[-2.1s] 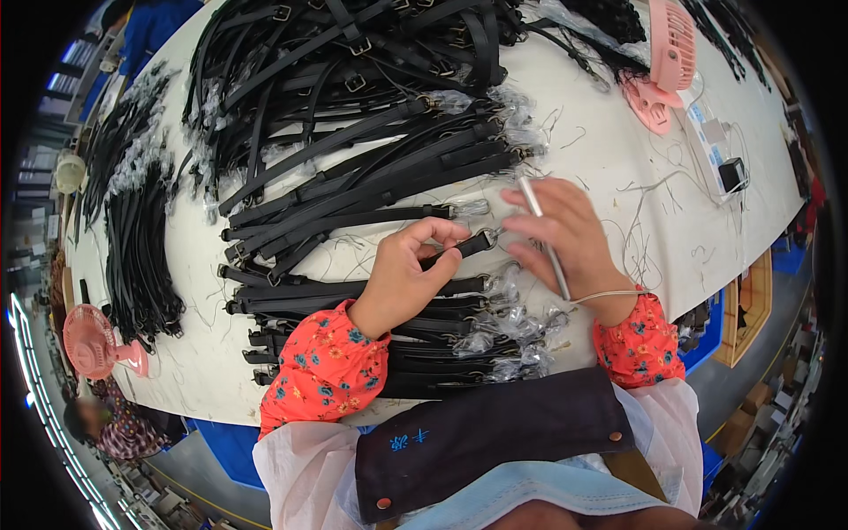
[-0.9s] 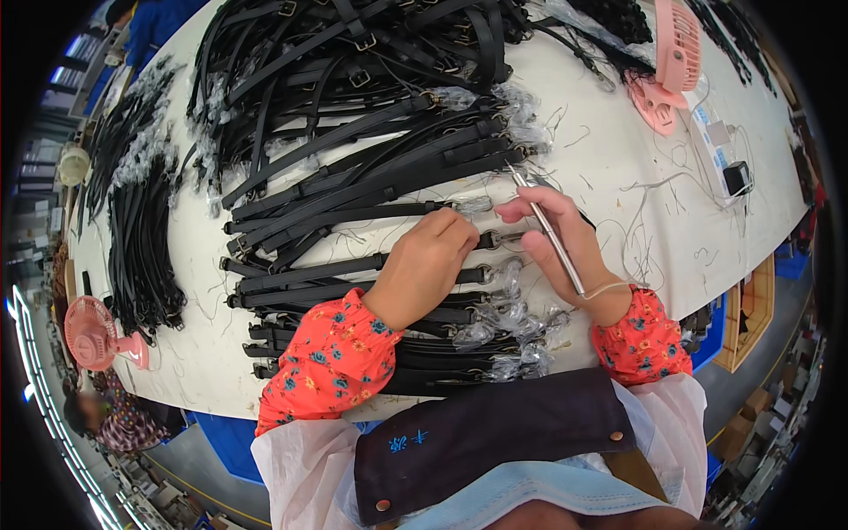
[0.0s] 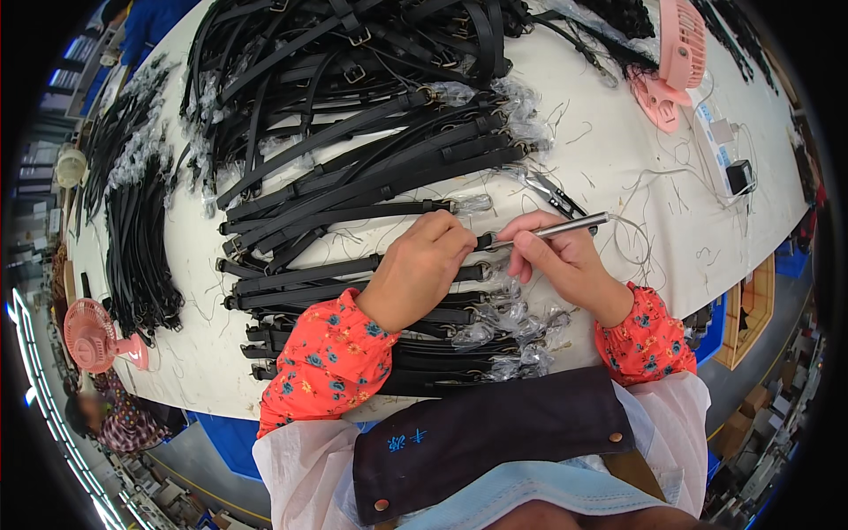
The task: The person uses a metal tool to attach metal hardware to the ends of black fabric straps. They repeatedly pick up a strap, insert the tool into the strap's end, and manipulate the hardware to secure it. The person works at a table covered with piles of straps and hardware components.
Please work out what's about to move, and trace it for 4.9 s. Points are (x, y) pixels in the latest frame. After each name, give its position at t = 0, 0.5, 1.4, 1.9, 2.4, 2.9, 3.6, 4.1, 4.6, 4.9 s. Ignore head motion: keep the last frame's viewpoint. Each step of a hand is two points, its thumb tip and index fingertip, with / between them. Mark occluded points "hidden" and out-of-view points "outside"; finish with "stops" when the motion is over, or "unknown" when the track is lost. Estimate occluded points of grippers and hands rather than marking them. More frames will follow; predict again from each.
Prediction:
silver corded pen-shaped tool: (556, 228) (549, 234) (562, 228) (570, 226) (572, 245) (559, 255) (558, 253) (576, 236) (545, 257) (541, 271)
black strap with metal clasp: (364, 265) (365, 264) (363, 265) (361, 260) (359, 263) (361, 262) (361, 262) (362, 261) (354, 287) (357, 285)
left hand: (464, 251)/(470, 243) (465, 250)/(465, 243) (445, 224)/(448, 214) (450, 258)/(453, 237) stops
right hand: (518, 237)/(500, 240) (510, 243)/(493, 241) (523, 233)/(501, 234) (542, 226)/(516, 216) (532, 247)/(512, 239) (519, 258)/(499, 249) (516, 258)/(500, 249) (541, 232)/(518, 216) (508, 258)/(497, 236) (507, 272)/(492, 255)

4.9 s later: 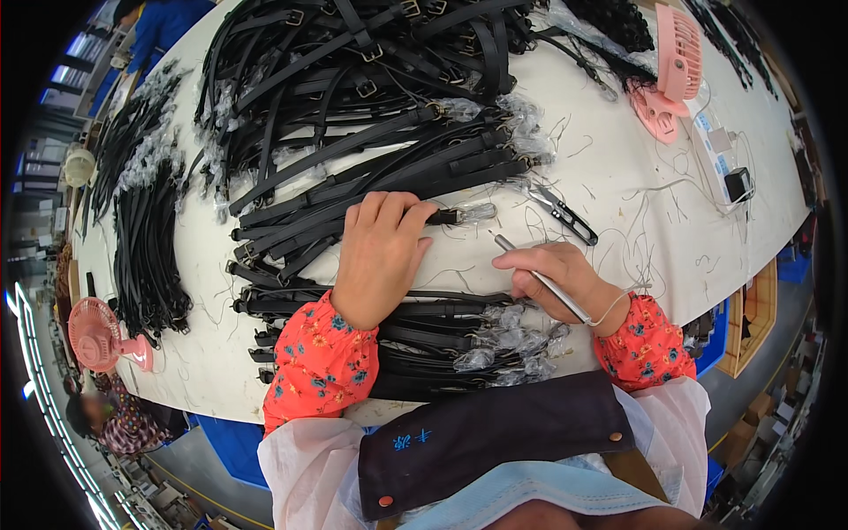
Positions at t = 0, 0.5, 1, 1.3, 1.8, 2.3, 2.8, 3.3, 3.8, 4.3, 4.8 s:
silver corded pen-shaped tool: (543, 280) (550, 266) (549, 261) (578, 246) (556, 250) (552, 252) (555, 251) (553, 252) (565, 251) (530, 254) (576, 239)
black strap with metal clasp: (365, 293) (370, 291) (366, 276) (371, 275) (372, 276) (372, 276) (371, 277) (372, 276) (359, 297) hidden hidden
black strap with metal clasp: (367, 221) (376, 221) (376, 221) (376, 221) (376, 221) (376, 221) (376, 221) (376, 221) (376, 221) (374, 251) (393, 247)
left hand: (431, 245)/(438, 216) (456, 303)/(462, 280) (450, 257)/(457, 245) (474, 280)/(484, 251) (468, 260)/(468, 256) (469, 261)/(468, 256) (465, 266)/(464, 261) (466, 273)/(466, 266) (458, 284)/(470, 265) (464, 266)/(467, 241) (484, 264)/(486, 244)
right hand: (510, 281)/(497, 265) (516, 260)/(506, 241) (517, 252)/(507, 234) (545, 246)/(522, 234) (519, 255)/(503, 261) (517, 258)/(501, 264) (518, 255)/(501, 258) (517, 257)/(500, 258) (530, 250)/(508, 246) (509, 255)/(501, 234) (546, 210)/(552, 182)

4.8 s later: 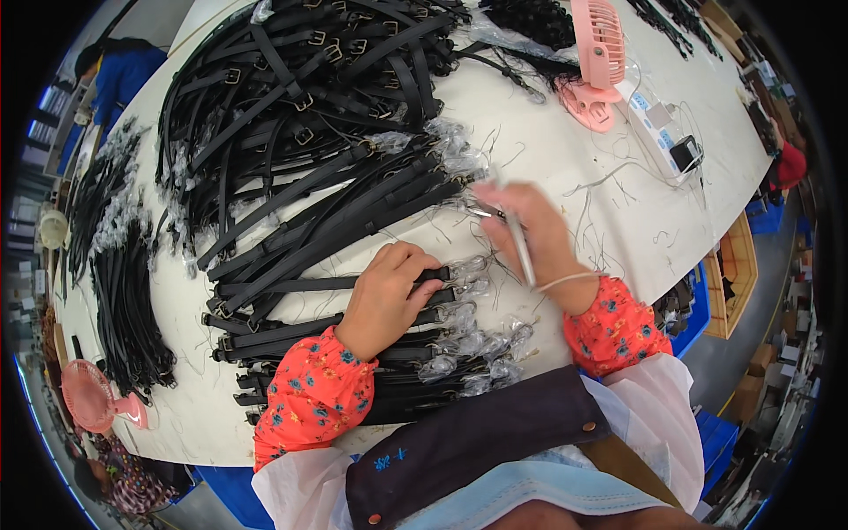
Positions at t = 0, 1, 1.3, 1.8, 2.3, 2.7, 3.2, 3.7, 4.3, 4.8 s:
silver corded pen-shaped tool: (518, 244) (657, 101) (673, 144) (508, 242) (496, 258) (514, 243) (499, 254) stops
black strap with metal clasp: (342, 282) (331, 283) stops
left hand: (436, 284)/(434, 265) (433, 278)/(434, 256) (433, 275)/(441, 265) (430, 276)/(429, 259) (391, 289)/(393, 254) (429, 274)/(430, 267) (421, 282)/(420, 276) (422, 283)/(421, 277) (425, 277)/(426, 265) (420, 276)/(418, 272)
right hand: (485, 222)/(484, 195) (628, 85)/(649, 56) (645, 115)/(662, 88) (484, 246)/(458, 246) (468, 257)/(450, 240) (486, 242)/(461, 228) (469, 264)/(451, 268) stops

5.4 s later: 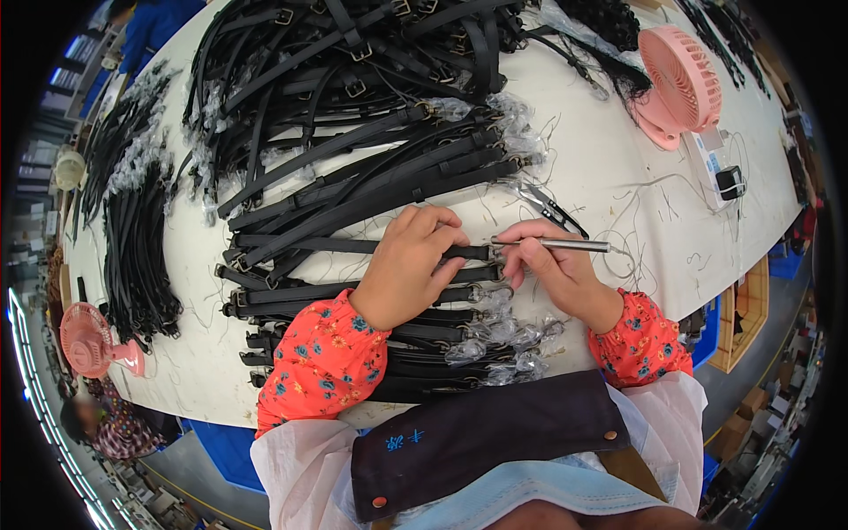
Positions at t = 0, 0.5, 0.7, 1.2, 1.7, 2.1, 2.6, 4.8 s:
silver corded pen-shaped tool: (554, 244) (564, 240) (568, 232) (544, 244) (542, 246) (544, 246) (550, 242) (498, 252)
left hand: (457, 256)/(458, 240) (458, 264)/(458, 251) (468, 259)/(471, 247) (457, 261)/(455, 257) (458, 263)/(456, 260) (456, 268)/(456, 260) (453, 261)/(458, 255) (394, 179)/(401, 182)
right hand: (524, 245)/(500, 238) (535, 238)/(508, 226) (541, 231)/(512, 222) (513, 247)/(491, 246) (511, 248)/(490, 247) (512, 248)/(490, 246) (521, 241)/(497, 239) (473, 258)/(459, 229)

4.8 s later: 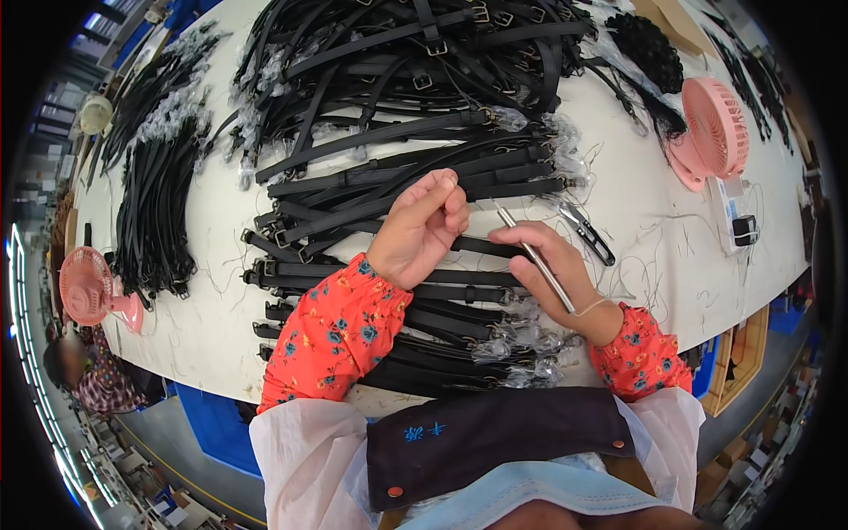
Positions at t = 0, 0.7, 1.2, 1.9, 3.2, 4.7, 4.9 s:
silver corded pen-shaped tool: (537, 260) (533, 273) (522, 270) (485, 235) (528, 271) (546, 273) (544, 273)
black strap with metal clasp: (404, 233) (406, 219) (395, 221) (398, 219) (399, 251) (396, 251) (392, 254)
left hand: (448, 175)/(454, 179) (314, 134)/(319, 131) (336, 136)/(346, 139) (353, 143)/(364, 147) (407, 260)/(410, 236) (374, 240)/(374, 235) (301, 210)/(302, 208)
right hand: (512, 262)/(504, 232) (525, 266)/(512, 251) (492, 276)/(480, 252) (450, 236)/(430, 232) (523, 278)/(507, 257) (531, 267)/(521, 256) (532, 268)/(521, 255)

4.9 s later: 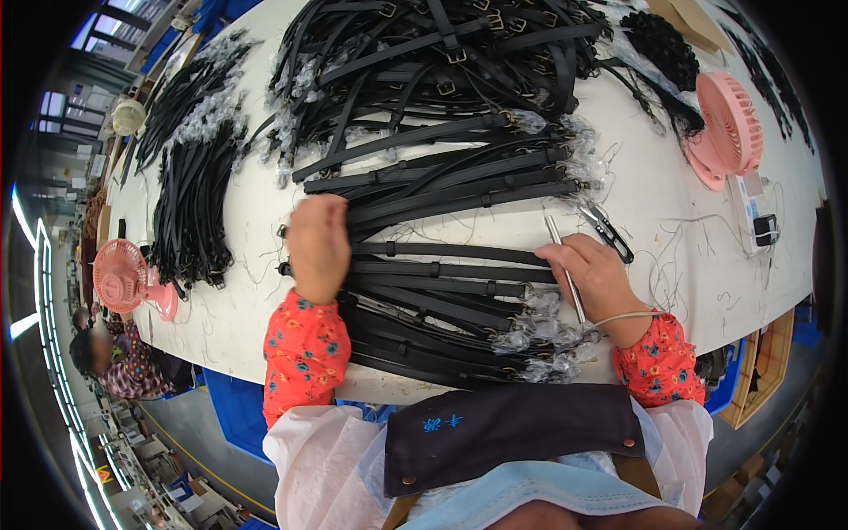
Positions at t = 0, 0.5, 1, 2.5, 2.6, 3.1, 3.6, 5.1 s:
silver corded pen-shaped tool: (566, 269) (587, 258) (587, 270) (615, 269) (613, 277) (599, 284) (599, 283) (581, 290)
black strap with metal clasp: (421, 249) (444, 252) (440, 250) (430, 261) (430, 262) (428, 263) (428, 262) hidden
left hand: (336, 207)/(337, 204) (473, 263)/(489, 246) (481, 264)/(492, 240) (513, 272)/(522, 257) (512, 273)/(523, 256) (510, 274)/(525, 257) (509, 275)/(525, 256) (504, 293)/(518, 273)
right hand: (554, 265)/(544, 251) (573, 255)/(563, 237) (569, 270)/(565, 254) (590, 269)/(573, 252) (584, 278)/(564, 264) (566, 290)/(554, 274) (567, 288)/(554, 273) (558, 289)/(548, 271)

